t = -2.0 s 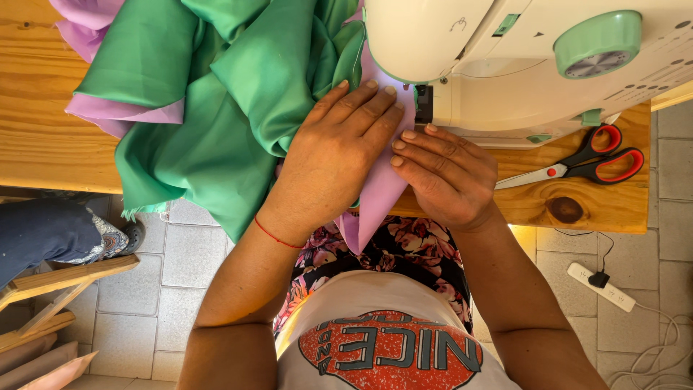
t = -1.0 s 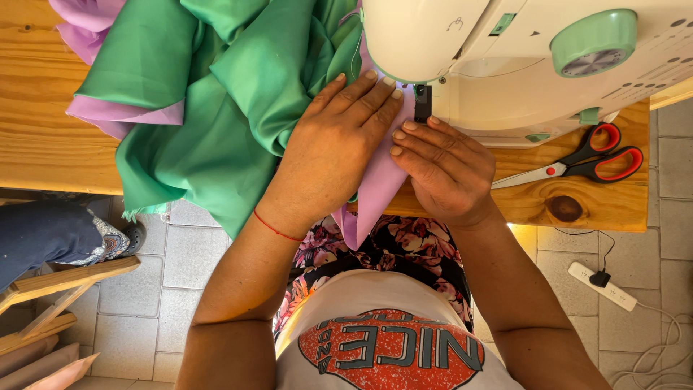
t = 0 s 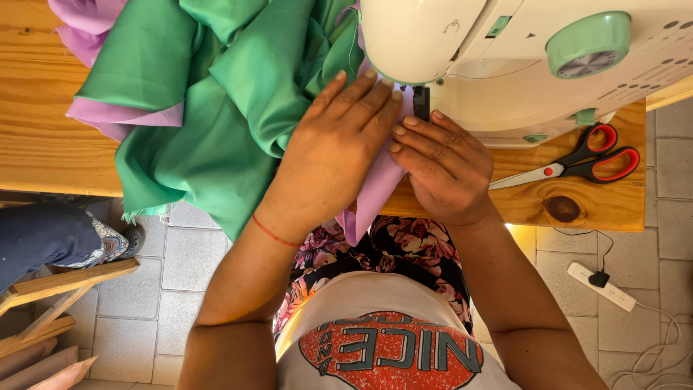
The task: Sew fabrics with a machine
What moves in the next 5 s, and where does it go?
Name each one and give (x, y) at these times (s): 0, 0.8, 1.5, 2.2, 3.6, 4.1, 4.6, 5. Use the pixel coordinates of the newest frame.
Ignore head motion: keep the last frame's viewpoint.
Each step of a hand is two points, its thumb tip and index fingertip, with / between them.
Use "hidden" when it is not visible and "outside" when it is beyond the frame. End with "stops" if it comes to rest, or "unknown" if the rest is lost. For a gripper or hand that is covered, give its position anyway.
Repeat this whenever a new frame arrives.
left hand: (383, 135)/(400, 100) (363, 174)/(379, 161) (373, 184)/(383, 178) (404, 159)/(389, 106) (395, 140)/(389, 95) (394, 132)/(386, 90) (390, 125)/(388, 87) (386, 119)/(387, 83)
right hand: (407, 144)/(394, 149) (421, 145)/(408, 140) (405, 148)/(397, 152) (412, 153)/(399, 156) (403, 141)/(394, 149) stops

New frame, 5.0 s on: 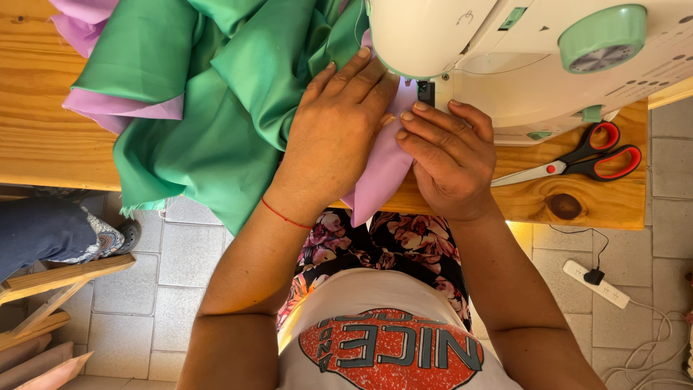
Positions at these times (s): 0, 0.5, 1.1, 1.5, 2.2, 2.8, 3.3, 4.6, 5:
green satin fabric with lilac trim: (238, 94) (246, 105) (242, 126) (254, 123) (281, 137) (274, 128) (253, 120) (247, 117) (247, 114)
left hand: (392, 114)/(393, 78) (362, 226)/(346, 151) (344, 167)/(347, 165) (305, 87)/(291, 38) (302, 59)/(314, 57) (331, 84)/(341, 76) (387, 136)/(406, 131) (392, 141)/(410, 130) (377, 140)/(402, 120)
right hand: (419, 131)/(398, 139) (411, 134)/(404, 139) (419, 139)/(421, 127) (396, 177)/(393, 141) (395, 335)/(372, 318) (420, 236)/(407, 223) (392, 195)/(394, 169) (422, 124)/(423, 112) (417, 126)/(418, 137)

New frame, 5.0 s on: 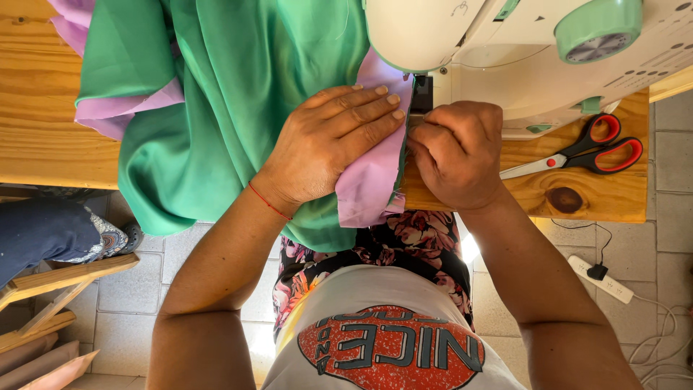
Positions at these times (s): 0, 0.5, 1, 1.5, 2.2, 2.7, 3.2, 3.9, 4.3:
left hand: (376, 135)/(402, 115) (382, 143)/(407, 122) (387, 153)/(410, 134) (377, 146)/(398, 116) (371, 124)/(404, 94) (377, 123)/(401, 89) (371, 116)/(399, 90) (371, 114)/(398, 88) (374, 110)/(398, 83)
right hand: (417, 121)/(418, 132) (424, 119)/(416, 140) (435, 121)/(417, 139) (400, 137)/(395, 142) (401, 137)/(398, 146) (401, 134)/(398, 143) (399, 129)/(399, 140) (401, 124)/(400, 138) (400, 121)/(401, 135)

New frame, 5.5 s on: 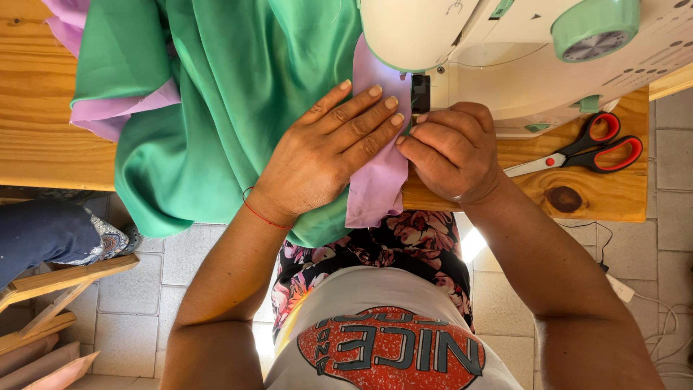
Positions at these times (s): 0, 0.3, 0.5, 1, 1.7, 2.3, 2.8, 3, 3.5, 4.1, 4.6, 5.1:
left hand: (372, 144)/(402, 117) (371, 142)/(401, 121) (367, 132)/(392, 111) (370, 122)/(397, 99) (371, 116)/(397, 92) (370, 111)/(397, 87) (370, 105)/(392, 86) (369, 103)/(391, 83) (366, 102)/(389, 79) (378, 147)/(408, 122) (383, 154)/(409, 133) (372, 152)/(390, 138)
right hand: (409, 129)/(403, 143) (404, 130)/(400, 141) (402, 133)/(402, 145) (404, 133)/(403, 147) (406, 127)/(405, 140) (405, 123)/(406, 136) (411, 115)/(406, 131) (412, 115)/(405, 129) (411, 109)/(404, 125) (431, 123)/(417, 137) (431, 121)/(421, 137) (408, 126)/(400, 136)

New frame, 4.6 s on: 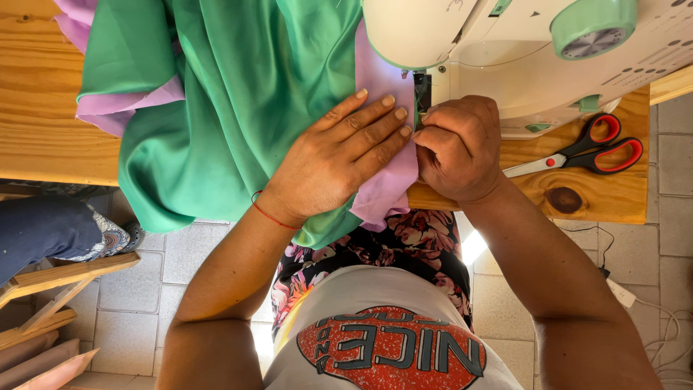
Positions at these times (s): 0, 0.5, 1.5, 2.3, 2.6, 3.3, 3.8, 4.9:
left hand: (384, 151)/(410, 131) (373, 149)/(392, 136) (371, 117)/(402, 88) (372, 115)/(402, 84) (372, 106)/(390, 84) (383, 122)/(406, 95) (371, 154)/(404, 130) (364, 128)/(399, 93)
right hand: (432, 119)/(422, 136) (409, 124)/(401, 134) (403, 119)/(399, 132) (408, 111)/(401, 126) (410, 109)/(402, 124) (438, 125)/(417, 141) (423, 131)/(414, 143) (407, 136)/(401, 145)

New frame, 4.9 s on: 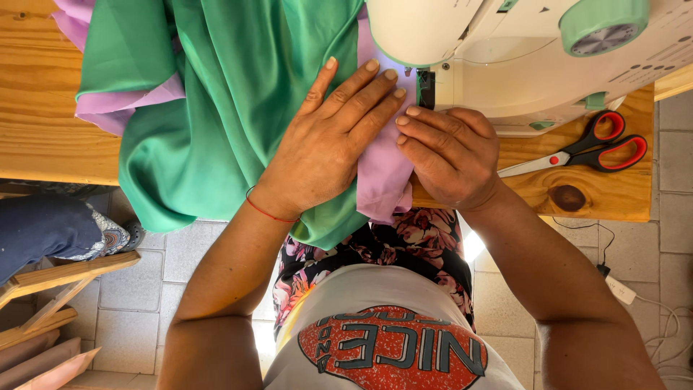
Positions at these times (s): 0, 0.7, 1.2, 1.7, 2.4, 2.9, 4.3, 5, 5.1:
left hand: (367, 127)/(402, 92) (375, 123)/(407, 89) (376, 119)/(409, 87) (380, 117)/(408, 82) (386, 143)/(415, 115) (373, 151)/(407, 120) (355, 130)/(397, 85) (360, 118)/(399, 88) (358, 116)/(397, 86)
right hand: (410, 135)/(404, 144) (409, 131)/(402, 142) (408, 132)/(402, 142) (408, 130)/(401, 142) (428, 149)/(419, 162) (417, 132)/(417, 142) (414, 148)/(401, 154) (413, 158)/(402, 158) (414, 158)/(403, 157)

